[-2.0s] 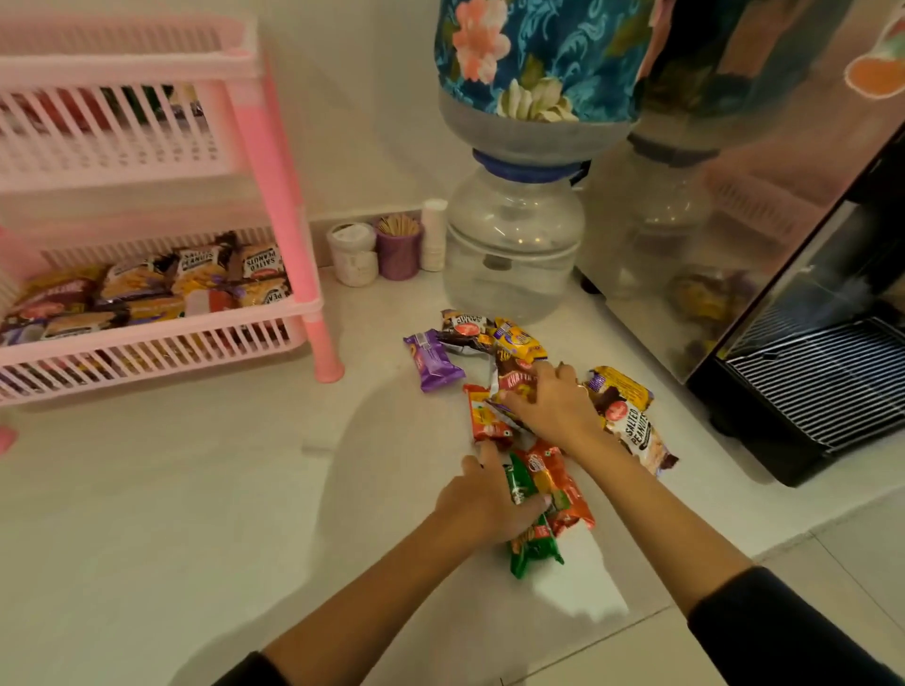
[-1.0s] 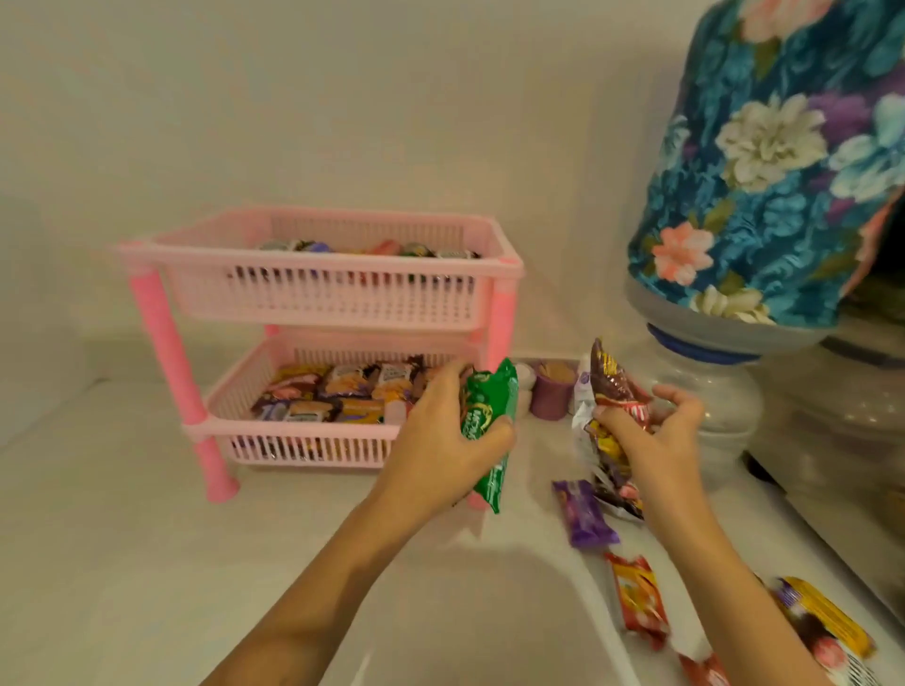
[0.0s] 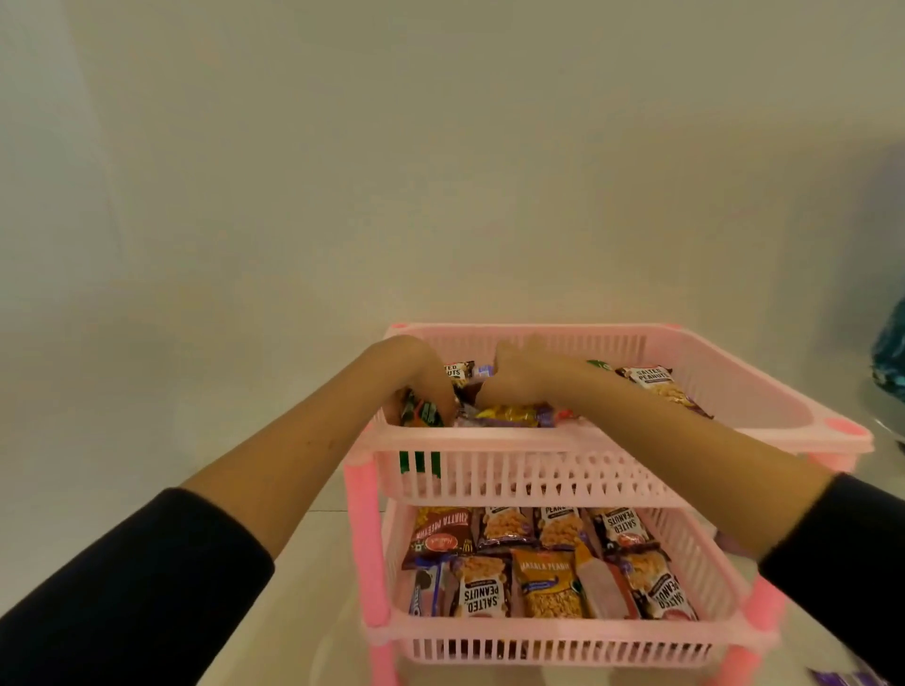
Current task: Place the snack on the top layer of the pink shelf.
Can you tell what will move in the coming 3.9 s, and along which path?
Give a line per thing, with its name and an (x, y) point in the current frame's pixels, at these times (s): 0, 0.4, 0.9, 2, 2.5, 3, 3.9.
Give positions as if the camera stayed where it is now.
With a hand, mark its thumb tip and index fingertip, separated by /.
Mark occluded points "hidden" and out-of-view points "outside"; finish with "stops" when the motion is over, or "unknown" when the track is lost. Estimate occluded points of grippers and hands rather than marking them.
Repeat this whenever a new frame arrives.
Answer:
green snack packet: (420, 431) (417, 443) (420, 448) (409, 454) stops
maroon and yellow snack pouch: (506, 416) (493, 438) (497, 455) (489, 452) stops
long orange snack packet: (637, 584) (498, 467) hidden hidden outside outside outside
left hand: (447, 427)/(424, 404) (441, 414)/(417, 392) (432, 429)/(409, 405) (736, 670)/(755, 664) outside outside outside
right hand: (466, 395)/(489, 385) (471, 390)/(487, 387) (483, 440)/(475, 431) (874, 655)/(867, 656) outside outside outside

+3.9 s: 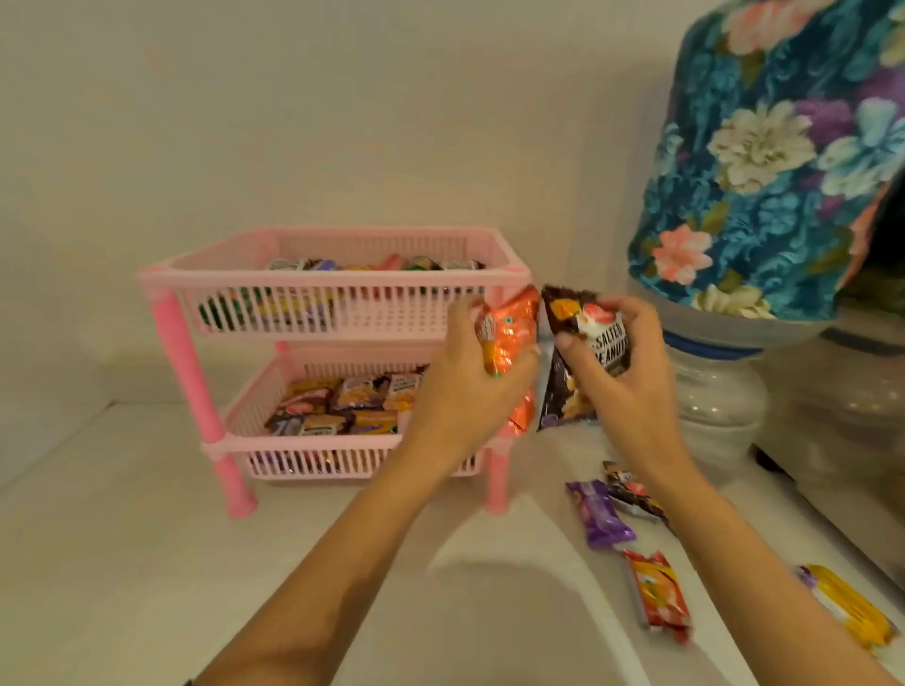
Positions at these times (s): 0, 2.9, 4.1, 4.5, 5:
long orange snack packet: (512, 347) (344, 297) hidden hidden hidden
salted peanuts pouch: (584, 354) (391, 277) hidden hidden hidden
small red and yellow biscuit packet: (658, 593) hidden (638, 579) (648, 601) (658, 512)
purple biscuit packet: (600, 513) (600, 513) (592, 508) (570, 501) (590, 492)
left hand: (530, 331)/(492, 285) (360, 272)/(353, 272) (609, 521)/(600, 488) (597, 524)/(590, 510) (620, 489)/(589, 461)
right hand: (556, 329)/(586, 296) (407, 260)/(397, 253) (631, 601)/(626, 554) (660, 615)/(654, 574) (645, 507)/(663, 467)

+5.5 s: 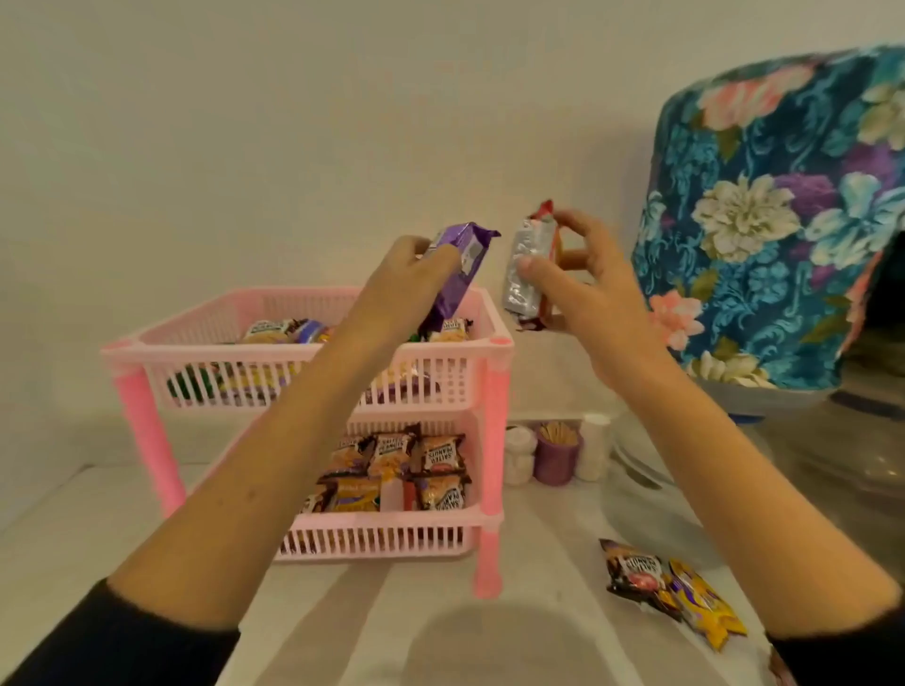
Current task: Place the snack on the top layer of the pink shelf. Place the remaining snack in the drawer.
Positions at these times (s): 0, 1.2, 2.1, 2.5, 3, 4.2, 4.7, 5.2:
purple biscuit packet: (455, 272) (363, 281) (614, 639) (625, 676) outside stops
left hand: (454, 252)/(448, 246) (374, 258)/(354, 245) outside/(477, 637) outside/(472, 677) outside outside outside unknown
right hand: (520, 260)/(543, 212) (412, 276)/(423, 282) (613, 683)/(613, 629) outside/(631, 685) outside outside unknown

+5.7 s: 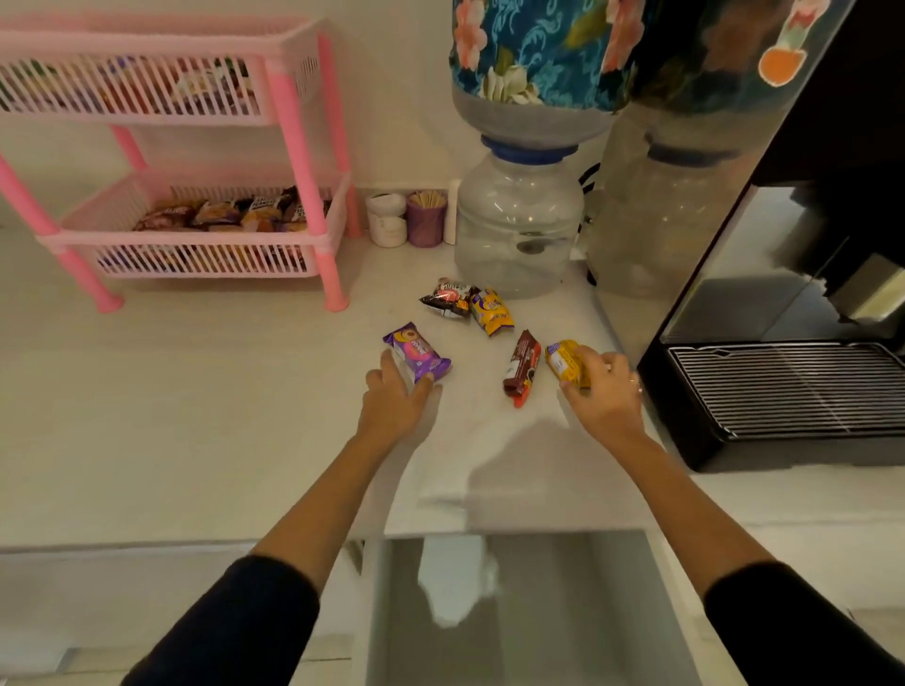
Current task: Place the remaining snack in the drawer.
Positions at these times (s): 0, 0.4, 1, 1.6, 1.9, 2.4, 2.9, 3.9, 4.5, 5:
purple biscuit packet: (416, 354) (417, 349) (430, 552) (432, 664) (427, 683) (419, 674) stops
yellow biscuit pack: (568, 362) (563, 361) (540, 570) (491, 664) (469, 681) stops
brown and red biscuit packet: (522, 366) (522, 366) (522, 366) (522, 366) (522, 366) (522, 366) (521, 367) (521, 643) (501, 661) (501, 661)
left hand: (428, 370)/(387, 350) (434, 351)/(390, 341) (464, 567)/(440, 531) (449, 658)/(430, 610) (431, 666)/(425, 634) (445, 617)/(439, 584) (392, 449)/(386, 424) (389, 447)/(384, 421) (387, 450)/(384, 424) (421, 358)/(419, 323)
right hand: (565, 381)/(578, 352) (557, 366)/(565, 338) (523, 596)/(525, 536) (463, 667)/(474, 637) outside/(464, 645) (485, 657)/(473, 596) (519, 340)/(540, 346) (498, 652)/(519, 635) (500, 648)/(517, 641) (503, 383)/(501, 378)

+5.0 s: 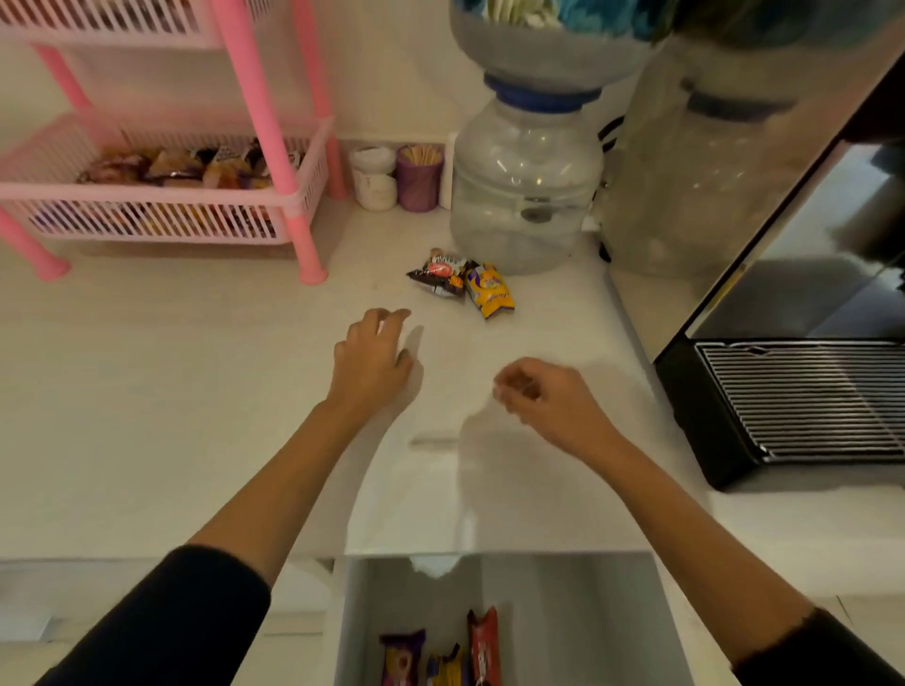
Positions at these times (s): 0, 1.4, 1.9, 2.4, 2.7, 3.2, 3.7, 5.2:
yellow and purple snack packet: (488, 289) (509, 674) outside outside stops
salted peanuts pouch: (440, 273) (399, 452) (394, 458) (393, 468) (445, 596) (477, 637) (416, 599) (407, 613)
white drawer: (512, 625) (512, 625) (512, 625) (512, 625) (512, 625) (512, 625) (512, 625) (508, 647)
left hand: (404, 344)/(404, 303) (415, 486)/(380, 451) (409, 486)/(371, 452) (412, 494)/(371, 460) (462, 621)/(423, 575) (348, 509)/(331, 469) (338, 493)/(329, 451) outside/(444, 648)
right hand: (498, 381)/(497, 374) (514, 664)/(511, 620) outside/(537, 654) (507, 637)/(523, 635) (447, 627)/(452, 560) (463, 634)/(477, 594) (419, 588)/(415, 559) outside/(552, 634)

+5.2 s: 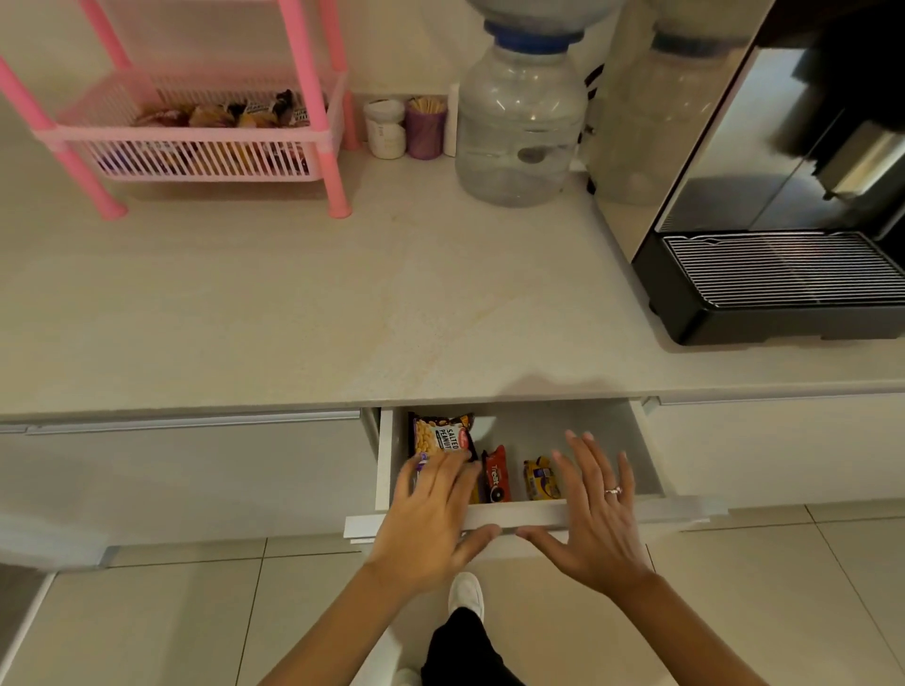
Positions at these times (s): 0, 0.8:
white drawer: (520, 470) (499, 417)
left hand: (500, 521)/(473, 462) (459, 406)/(450, 357)
right hand: (516, 522)/(554, 445) (516, 403)/(521, 368)

